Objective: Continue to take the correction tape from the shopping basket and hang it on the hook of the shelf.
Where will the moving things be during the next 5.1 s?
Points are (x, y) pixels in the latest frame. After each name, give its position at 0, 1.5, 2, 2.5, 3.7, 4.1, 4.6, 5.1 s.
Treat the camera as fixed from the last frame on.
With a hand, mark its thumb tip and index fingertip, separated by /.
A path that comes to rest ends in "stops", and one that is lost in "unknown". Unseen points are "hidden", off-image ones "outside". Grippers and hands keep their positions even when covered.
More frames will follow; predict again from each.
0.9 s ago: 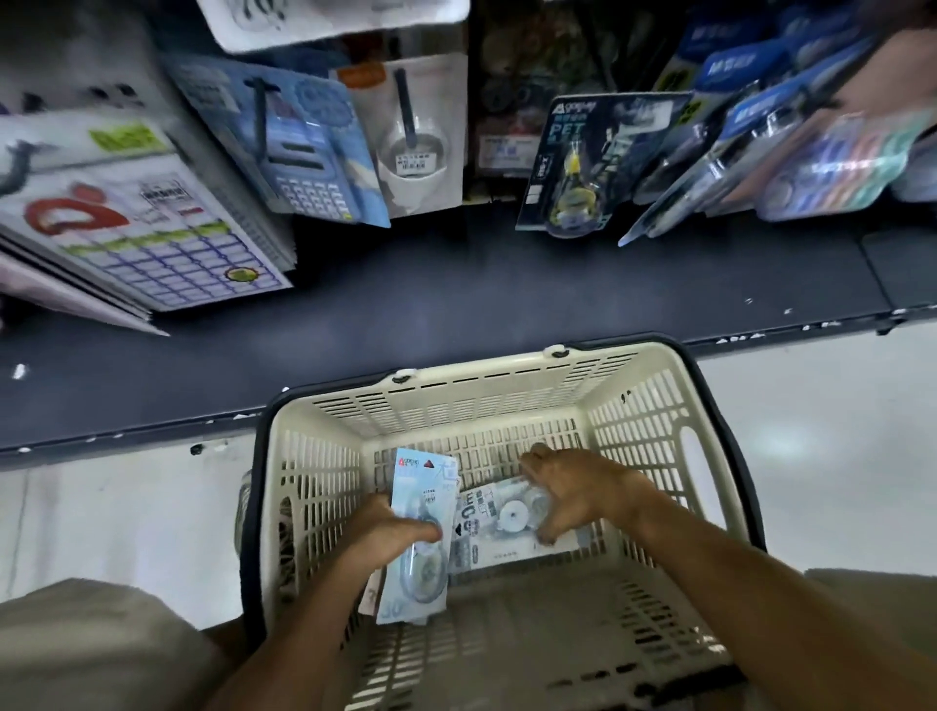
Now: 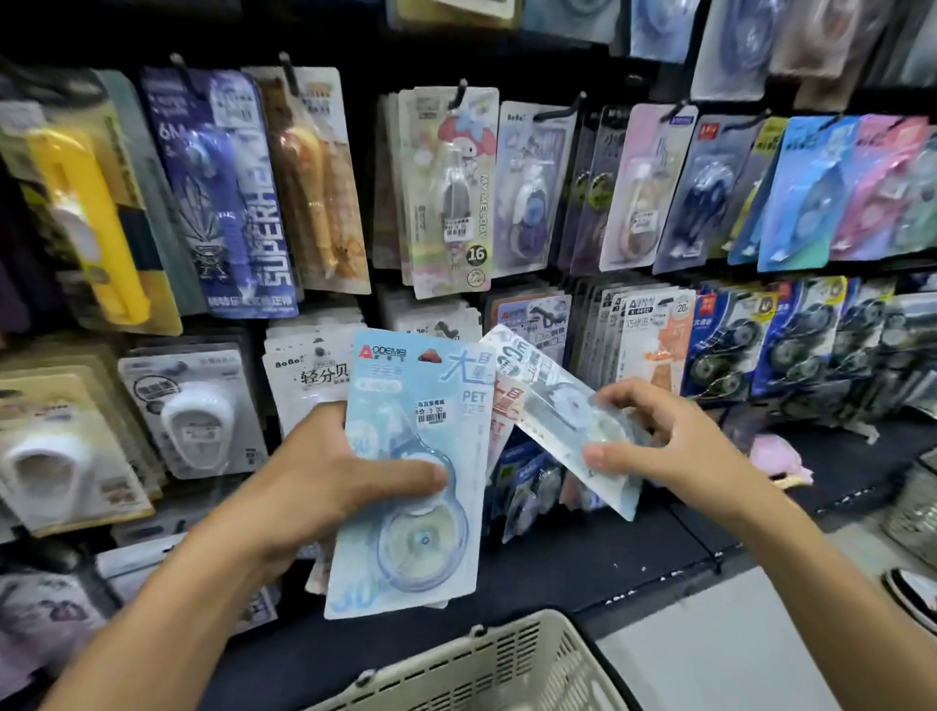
light blue correction tape pack: (411, 472) (571, 380) (550, 387) (529, 394) hidden hidden hidden hidden
pink correction tape pack: (501, 418) (426, 430) (559, 372) (576, 388) (551, 360) stops
white BoBo correction tape pack: hidden hidden (412, 397) (415, 402) (465, 413) (450, 391) stops
left hand: (440, 485)/(444, 426) (446, 410)/(436, 393) (436, 407)/(426, 363) (433, 416)/(429, 363) (369, 439)/(378, 399) (375, 438)/(381, 396) (388, 440)/(389, 398) (169, 458)/(131, 423)
right hand: (583, 447)/(589, 403) (609, 400)/(631, 377) (573, 416)/(575, 394) (601, 407)/(601, 386) (477, 418)/(488, 369) (474, 401)/(481, 372) (547, 412)/(536, 366) (410, 476)/(389, 420)

